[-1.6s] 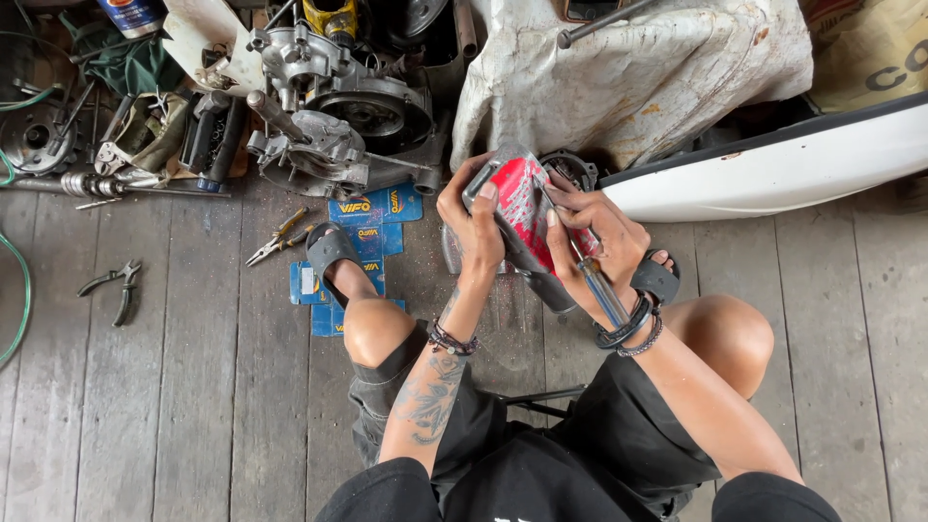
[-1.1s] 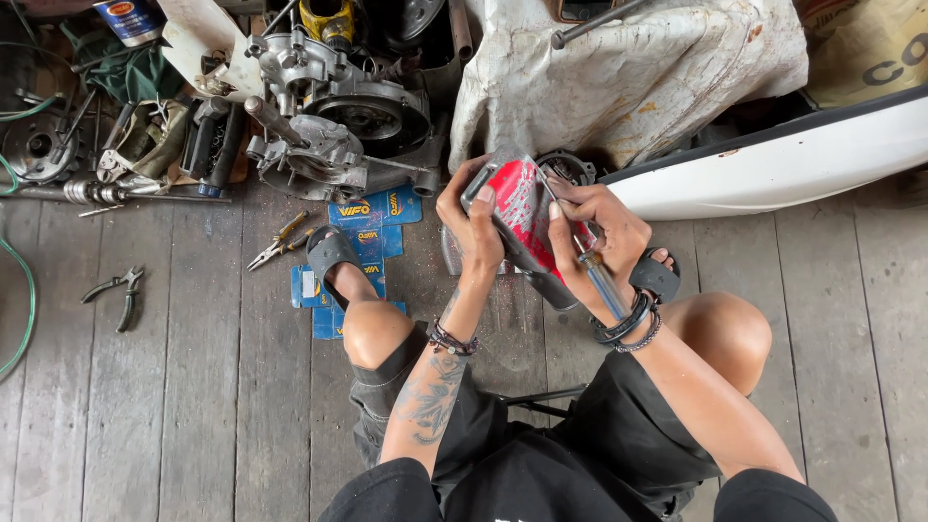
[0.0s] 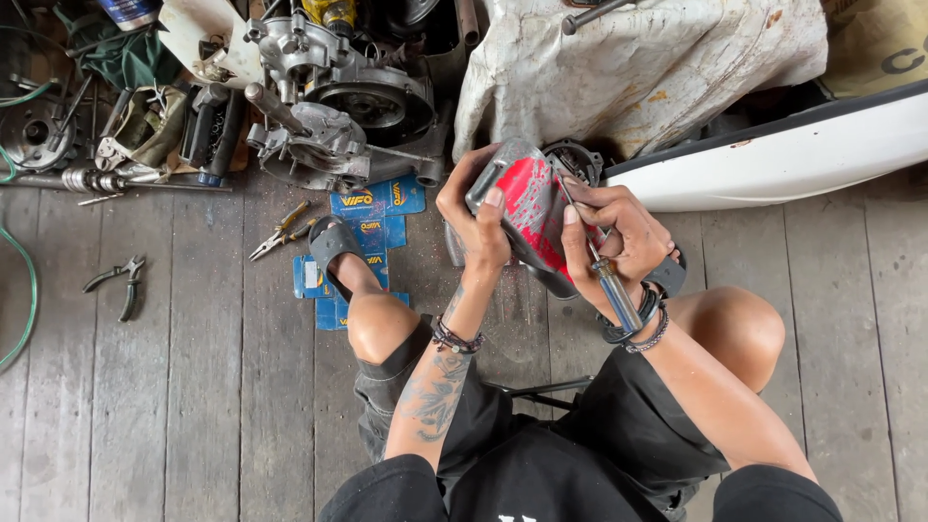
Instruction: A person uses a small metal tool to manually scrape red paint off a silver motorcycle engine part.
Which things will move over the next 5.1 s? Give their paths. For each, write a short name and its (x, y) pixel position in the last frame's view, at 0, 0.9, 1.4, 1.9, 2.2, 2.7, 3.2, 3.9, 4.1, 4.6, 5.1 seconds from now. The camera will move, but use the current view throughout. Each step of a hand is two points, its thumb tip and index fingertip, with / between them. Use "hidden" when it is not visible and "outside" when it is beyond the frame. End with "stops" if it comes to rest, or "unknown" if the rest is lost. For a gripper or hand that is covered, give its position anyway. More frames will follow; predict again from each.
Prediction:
red-painted metal engine cover: (532, 219) (533, 221) (531, 220) (534, 219) (538, 221) (534, 230) (534, 228) (532, 239) stops
left hand: (501, 192)/(508, 152) (498, 192)/(508, 152) (496, 191)/(507, 152) (501, 184)/(507, 154) (519, 191)/(519, 159) (505, 174)/(511, 161) (501, 180)/(509, 157) (498, 170)/(508, 154) stops
right hand: (571, 203)/(579, 225) (566, 207)/(569, 227) (560, 213)/(565, 230) (555, 197)/(561, 215) (573, 195)/(578, 208) (567, 202)/(573, 223) (568, 202)/(577, 222) (558, 209)/(566, 230) stops

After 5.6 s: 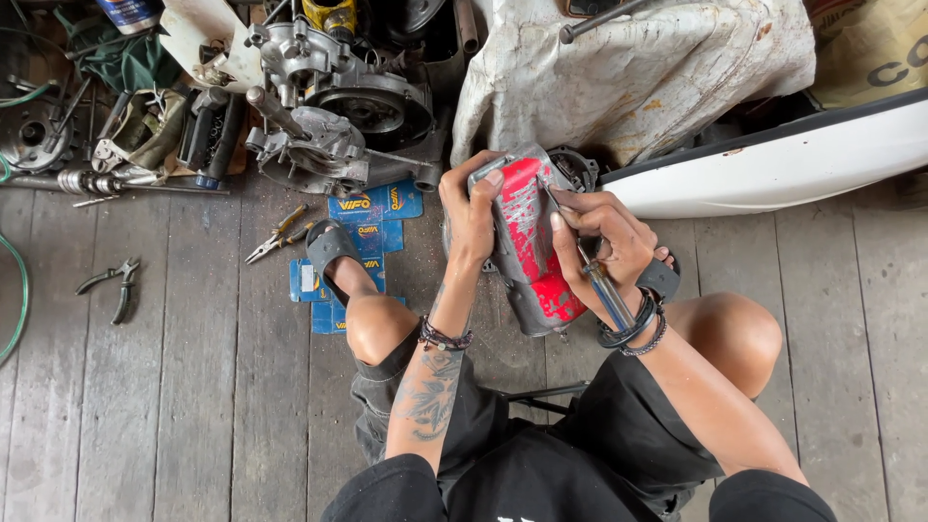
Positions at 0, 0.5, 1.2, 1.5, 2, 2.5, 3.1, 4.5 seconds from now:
left hand: (501, 175)/(511, 161) (499, 175)/(507, 157) (499, 179)/(510, 161) (496, 174)/(504, 157) (504, 177)/(512, 153) (515, 184)/(515, 159) (506, 186)/(512, 159) (492, 207)/(517, 159)
right hand: (555, 210)/(564, 231) (561, 215)/(571, 240) (559, 219)/(572, 244) (560, 203)/(568, 222) (562, 196)/(568, 213) (560, 190)/(568, 210) (564, 198)/(571, 214) (569, 215)/(576, 226)

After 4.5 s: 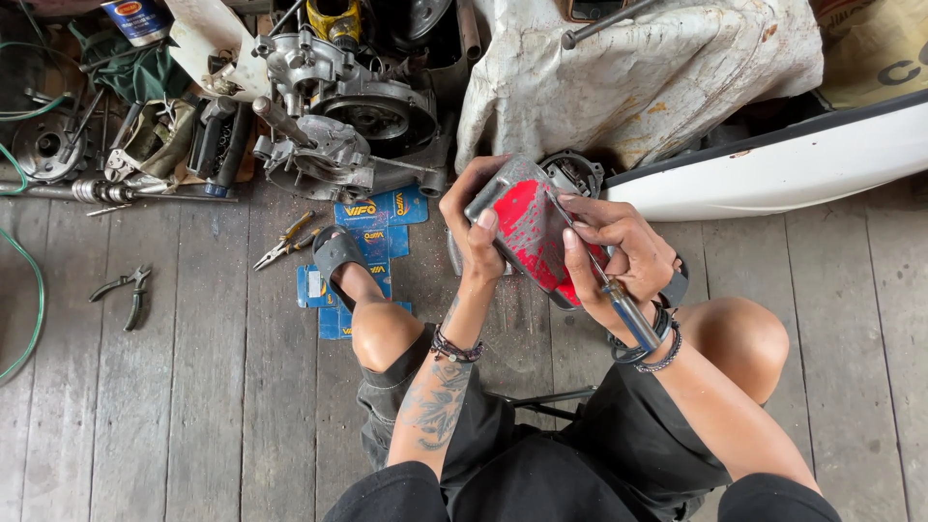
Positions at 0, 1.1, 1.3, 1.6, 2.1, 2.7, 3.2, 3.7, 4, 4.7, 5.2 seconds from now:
red-painted metal engine cover: (536, 231) (542, 232) (538, 235) (534, 233) (534, 231) (542, 234) (540, 234) (532, 221) (522, 220) (518, 222) (515, 222)
screwdriver with translucent blue handle: (603, 277) (607, 261) (606, 269) (611, 278) (607, 287) (684, 257) (638, 279) (620, 267) (608, 274) (594, 277) (583, 284)
left hand: (493, 216)/(518, 166) (510, 221)/(522, 168) (503, 222)/(519, 169) (492, 217)/(516, 164) (488, 213)/(516, 166) (475, 208)/(502, 162) (478, 207)/(506, 161) (473, 211)/(496, 154) (454, 211)/(481, 155) (448, 212)/(475, 158) (447, 206)/(472, 161)
right hand: (570, 223)/(578, 233) (575, 203)/(581, 218) (578, 215)/(582, 224) (578, 226)/(587, 235) (575, 236)/(583, 243) (680, 218)/(674, 199) (635, 252)/(602, 211) (586, 215)/(579, 211) (564, 225)/(574, 207) (549, 227)/(557, 234) (549, 232)/(551, 253)

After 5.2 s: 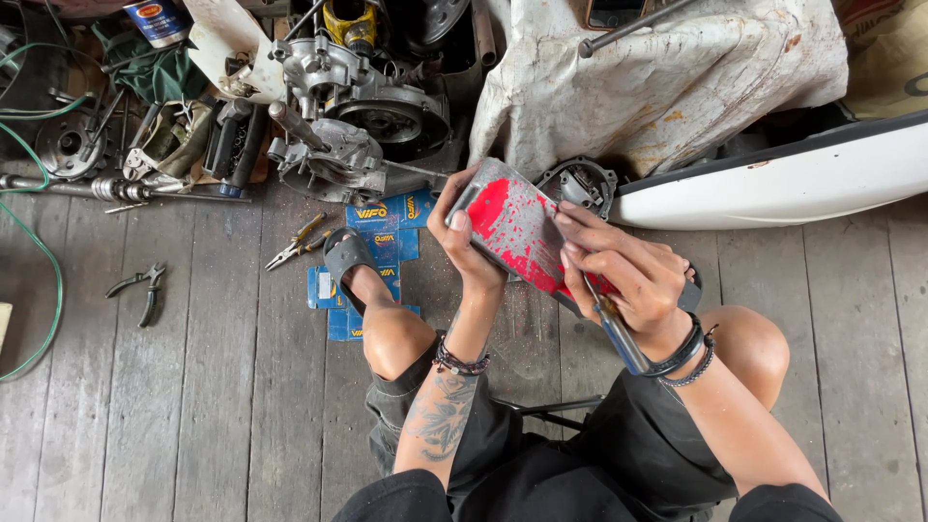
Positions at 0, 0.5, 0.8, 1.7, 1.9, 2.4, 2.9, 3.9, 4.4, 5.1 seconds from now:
red-painted metal engine cover: (529, 233) (530, 235) (529, 240) (536, 240) (538, 239) (536, 235) (534, 239) (537, 236) (543, 240) (545, 244)
screwdriver with translucent blue handle: (599, 300) (590, 297) (590, 296) (635, 275) (640, 274) (634, 285) (633, 295) (625, 285) (630, 288) (640, 278)
left hand: (462, 216)/(488, 171) (466, 209)/(491, 172) (472, 219)/(491, 171) (467, 218)/(490, 171) (467, 217)/(491, 170) (470, 218)/(492, 171) (468, 221)/(493, 171) (470, 212)/(497, 179) (481, 219)/(504, 182) (498, 234)/(512, 183)
right hand: (565, 246)/(567, 267) (565, 240)/(565, 262) (570, 239)/(573, 260) (584, 236)/(599, 247) (587, 234)/(605, 252) (585, 240)/(605, 259) (578, 244)/(599, 262) (566, 237)/(591, 251) (576, 236)/(602, 255) (593, 223)/(610, 249)

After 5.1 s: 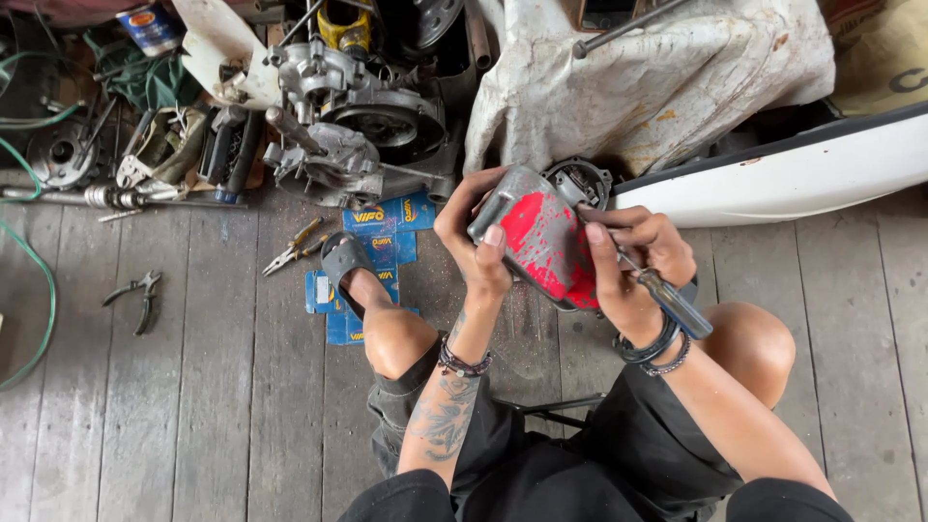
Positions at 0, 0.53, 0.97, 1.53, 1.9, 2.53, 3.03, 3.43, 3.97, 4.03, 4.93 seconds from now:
red-painted metal engine cover: (545, 239) (533, 230) (530, 228) (536, 232) (534, 232) (530, 230) (534, 233) (544, 245) stops
screwdriver with translucent blue handle: (638, 271) (628, 282) (619, 276) (640, 266) (629, 279) (626, 276) (636, 273) (645, 271) (676, 279) (674, 284) (629, 284)
left hand: (499, 230)/(511, 181) (476, 226)/(493, 166) (478, 224)/(498, 171) (477, 223)/(499, 170) (469, 227)/(497, 172) (469, 219)/(487, 172) (475, 210)/(493, 167) (492, 231)/(515, 173) (466, 224)/(515, 173) (466, 223)/(515, 174) (489, 211)/(520, 170)
right hand: (591, 219)/(608, 244) (566, 232)/(589, 254) (574, 224)/(592, 250) (579, 218)/(598, 241) (571, 233)/(595, 253) (569, 224)/(590, 249) (569, 223)/(597, 248) (598, 217)/(613, 241) (626, 233)/(645, 245) (626, 231)/(647, 242) (569, 257)/(571, 246)

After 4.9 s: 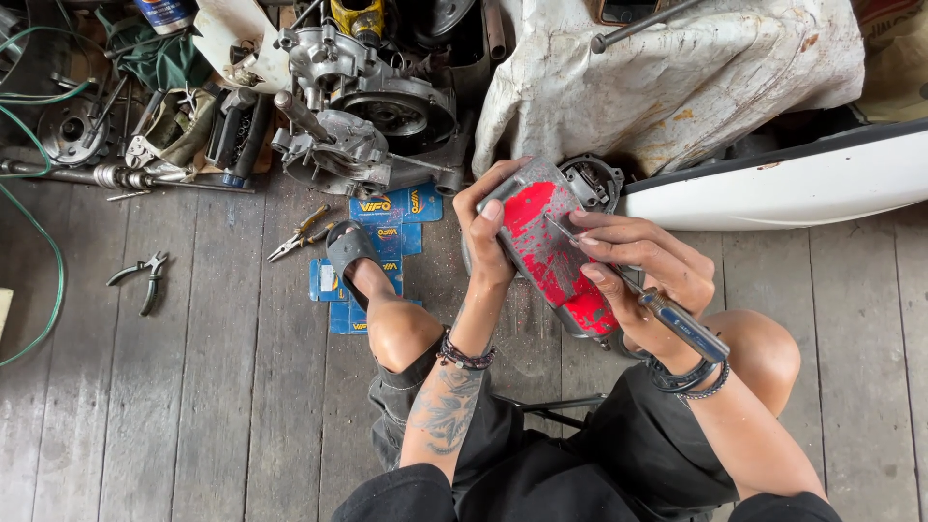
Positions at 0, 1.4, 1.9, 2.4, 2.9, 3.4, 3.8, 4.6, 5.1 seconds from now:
screwdriver with translucent blue handle: (639, 291) (626, 294) (624, 297) (618, 298) (623, 296) (622, 299) (627, 300) (630, 299) (618, 291)
right hand: (579, 261)/(582, 248) (578, 243)/(582, 251) (576, 243)/(577, 247) (577, 246)/(590, 262) (578, 245)/(593, 267) (578, 251)/(595, 272) (581, 250)/(598, 272) (579, 249)/(596, 273) (578, 234)/(587, 261)

